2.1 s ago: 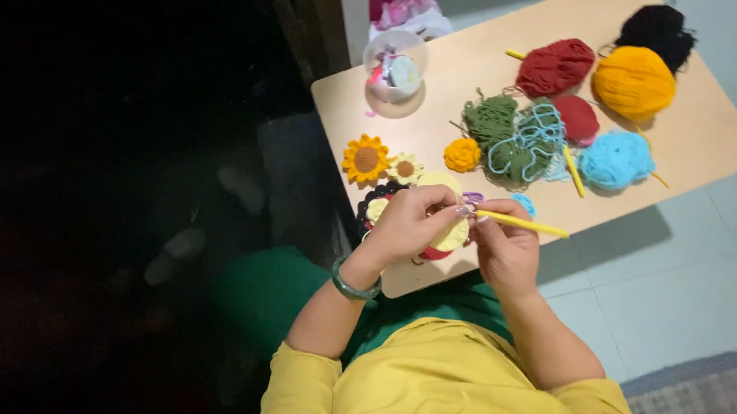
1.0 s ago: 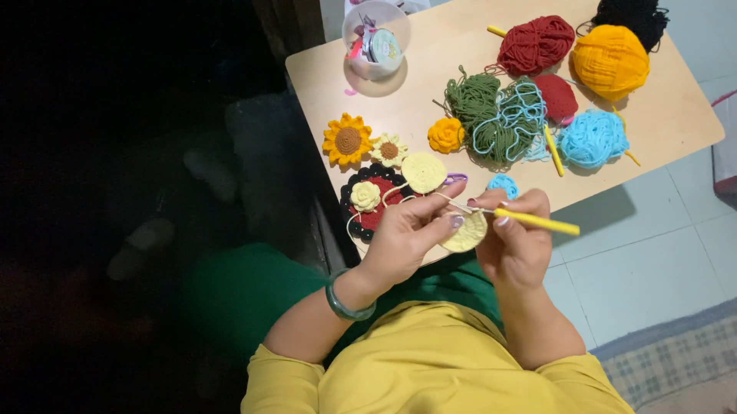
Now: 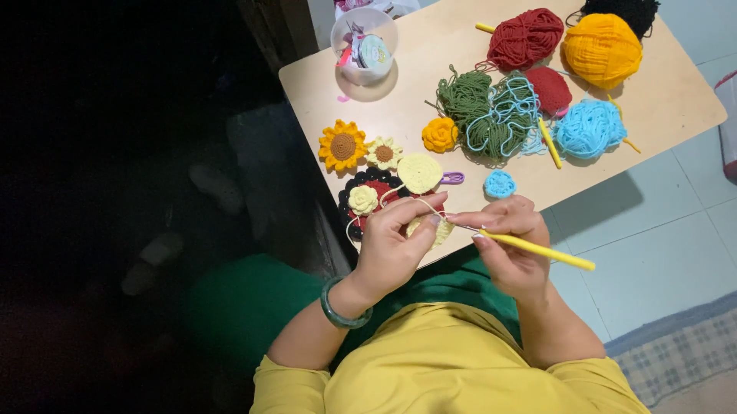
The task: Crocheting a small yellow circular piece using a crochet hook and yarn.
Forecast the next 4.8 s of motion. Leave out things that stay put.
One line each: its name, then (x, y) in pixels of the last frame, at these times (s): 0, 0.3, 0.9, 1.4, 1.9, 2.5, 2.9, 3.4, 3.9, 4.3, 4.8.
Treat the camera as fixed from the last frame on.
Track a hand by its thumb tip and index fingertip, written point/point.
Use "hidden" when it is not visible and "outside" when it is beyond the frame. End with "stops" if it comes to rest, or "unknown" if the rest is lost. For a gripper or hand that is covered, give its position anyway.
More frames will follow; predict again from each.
yellow-handled crochet hook: (524, 245) (508, 272) (531, 269) (525, 241) (499, 276) (526, 259) (535, 259) (523, 227) (519, 239) (498, 277) (535, 261)
pale yellow crochet circle in progress: (430, 230) (435, 219) (445, 245) (451, 244) (446, 234) (433, 249) (429, 251) (435, 248) (434, 247) (449, 238) (446, 252)
left hand: (433, 219)/(445, 205) (441, 216)/(448, 197) (449, 248)/(452, 197) (455, 246)/(460, 207) (460, 233)/(455, 205) (455, 251)/(456, 205) (449, 256)/(458, 204) (448, 253)/(454, 206) (456, 245)/(459, 196) (465, 236)/(461, 200) (460, 248)/(458, 197)
right hand: (471, 235)/(487, 235) (464, 240)/(460, 241) (496, 253)/(478, 259) (503, 243)/(497, 241) (478, 243)/(455, 250) (505, 253)/(489, 263) (514, 257)/(497, 269) (510, 228)/(503, 227) (499, 236)/(493, 236) (474, 250)/(461, 257) (513, 259)/(502, 258)

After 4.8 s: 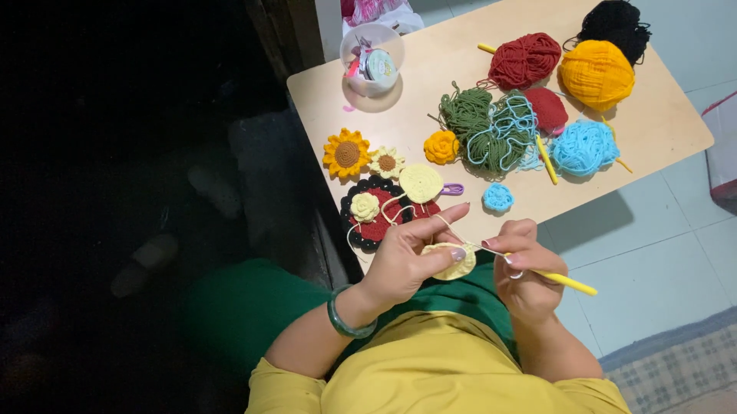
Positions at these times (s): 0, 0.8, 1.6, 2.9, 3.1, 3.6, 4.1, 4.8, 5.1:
yellow-handled crochet hook: (538, 271) (517, 276) (541, 237) (555, 259) (542, 241) (526, 277) (535, 267) (540, 253) (537, 251)
pale yellow crochet circle in progress: (450, 260) (445, 251) (455, 263) (455, 253) (458, 251) (465, 245) (447, 261) (444, 267) (447, 261)
left hand: (464, 256)/(463, 206) (459, 250)/(466, 232) (460, 251)/(469, 244) (460, 249)/(472, 236) (468, 253)/(476, 228) (470, 246)/(470, 230) (464, 260)/(464, 207) (458, 269)/(479, 223) (471, 271)/(478, 223)
right hand: (516, 268)/(505, 267) (501, 266)/(478, 268) (521, 243)/(507, 247) (530, 257)/(512, 258) (531, 243)/(518, 244) (498, 258)/(486, 261) (515, 270)/(500, 264) (531, 259)/(515, 257) (524, 253)/(512, 252)

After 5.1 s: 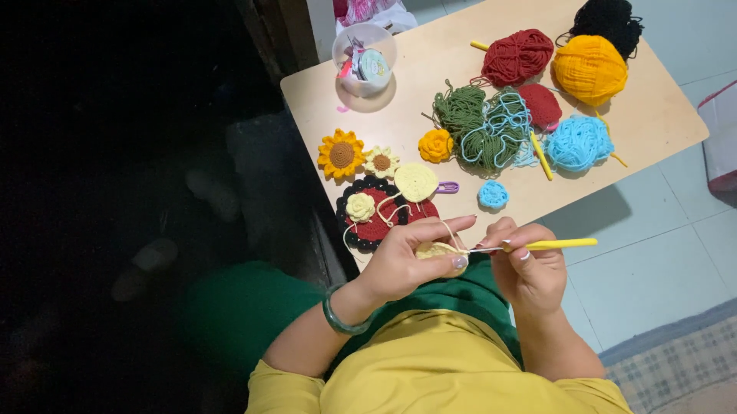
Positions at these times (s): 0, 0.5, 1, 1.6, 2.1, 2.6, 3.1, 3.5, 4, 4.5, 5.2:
yellow-handled crochet hook: (532, 246) (529, 247) (532, 271) (507, 292) (527, 273) (527, 256) (521, 287) (523, 236) (539, 243) (542, 261) (506, 289)
pale yellow crochet circle in progress: (442, 259) (438, 263) (436, 266) (451, 255) (446, 262) (438, 263) (469, 262) (457, 260) (454, 261) (442, 256) (461, 253)
left hand: (466, 268)/(472, 219) (464, 267)/(472, 217) (466, 265)/(471, 213) (469, 251)/(464, 208) (462, 257)/(454, 201) (459, 264)/(462, 210) (475, 258)/(471, 217) (455, 253)/(462, 240) (455, 254)/(462, 243) (452, 247)/(460, 232) (467, 254)/(461, 210)
right hand: (520, 249)/(507, 248) (513, 251)/(503, 252) (503, 271)/(492, 270) (479, 265)/(471, 267) (505, 271)/(496, 265) (516, 259)/(502, 255) (500, 277)/(485, 274) (515, 241)/(501, 240) (516, 245)/(505, 249) (503, 254)/(491, 257) (487, 255)/(468, 263)

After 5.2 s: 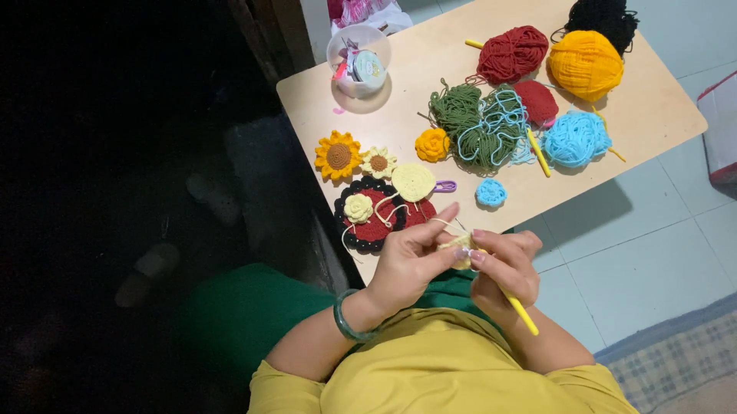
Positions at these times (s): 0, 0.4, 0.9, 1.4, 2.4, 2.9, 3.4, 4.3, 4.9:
yellow-handled crochet hook: (503, 287) (539, 271) (522, 296) (525, 246) (493, 288) (524, 262) (533, 262) (517, 261) (526, 266)
pale yellow crochet circle in progress: (458, 252) (444, 258) (434, 260) (445, 253) (453, 249) (445, 256) (440, 263) (449, 262) (453, 259)
left hand: (464, 253)/(458, 209) (451, 259)/(463, 228) (437, 255)/(462, 222) (454, 253)/(460, 236) (466, 251)/(463, 210) (462, 258)/(460, 215) (459, 263)/(464, 223) (461, 262)/(465, 223) (461, 253)/(459, 215)
right hand: (484, 254)/(466, 262) (508, 266)/(488, 263) (489, 279)/(472, 278) (507, 246)/(494, 248) (475, 267)/(459, 273) (503, 262)/(491, 263) (511, 265)/(500, 269) (496, 258)/(486, 259) (505, 261)/(490, 259)

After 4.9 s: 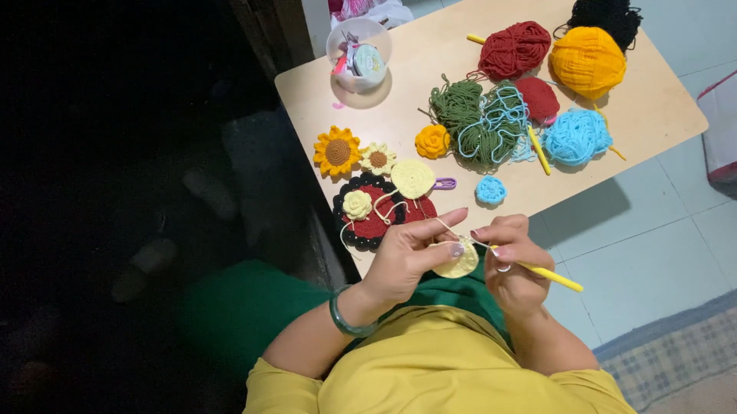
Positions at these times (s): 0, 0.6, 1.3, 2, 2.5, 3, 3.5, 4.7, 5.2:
yellow-handled crochet hook: (527, 266) (527, 241) (526, 237) (544, 243) (504, 291) (545, 267) (534, 278) (510, 285) (530, 269)
pale yellow crochet circle in progress: (454, 258) (440, 264) (461, 256) (451, 261) (461, 255) (449, 258) (448, 244) (457, 251) (448, 256)
left hand: (462, 252)/(459, 213) (460, 259)/(472, 225) (465, 251)/(468, 227) (459, 251)/(470, 246) (467, 255)/(465, 215) (456, 255)/(464, 250) (450, 244)/(460, 233) (472, 250)/(465, 213) (464, 256)/(462, 213)
right hand: (506, 261)/(491, 258) (519, 243)/(508, 242) (518, 239)/(503, 237) (512, 248)/(501, 250) (483, 261)/(469, 262) (513, 261)/(497, 259) (498, 256)/(482, 257) (489, 263)/(471, 265) (511, 269)/(497, 265)

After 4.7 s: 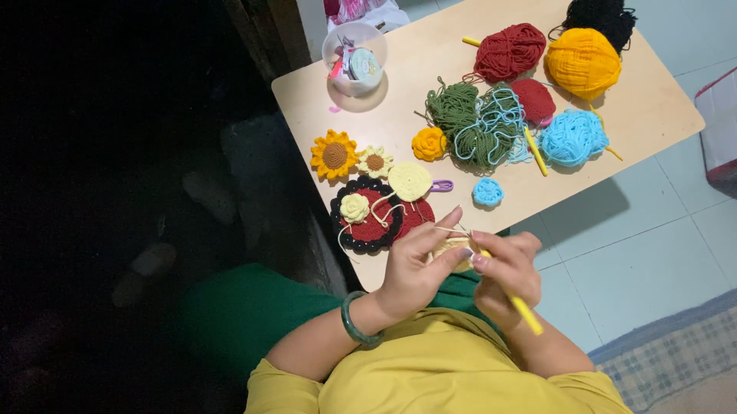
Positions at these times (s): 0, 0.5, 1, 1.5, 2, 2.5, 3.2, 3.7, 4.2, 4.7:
yellow-handled crochet hook: (507, 286) (527, 270) (536, 266) (517, 264) (523, 274) (535, 254) (525, 225) (505, 231) (526, 266) (504, 222)
pale yellow crochet circle in progress: (454, 253) (445, 258) (440, 265) (444, 253) (457, 263) (440, 269) (483, 250) (454, 247) (468, 257) (449, 249)
left hand: (469, 252)/(462, 215) (461, 258)/(458, 215) (460, 263)/(465, 238) (459, 256)/(459, 239) (469, 256)/(466, 217) (463, 262)/(470, 228) (457, 271)/(470, 228) (462, 268)/(449, 183) (473, 258)/(460, 198) (447, 241)/(440, 192)
right hand: (486, 264)/(468, 267) (508, 270)/(494, 266) (517, 271)/(503, 270) (492, 258)/(479, 259) (500, 264)/(483, 262) (524, 258)/(509, 257) (524, 225)/(514, 223) (497, 228)/(490, 226) (511, 260)/(498, 257) (500, 224)/(489, 223)

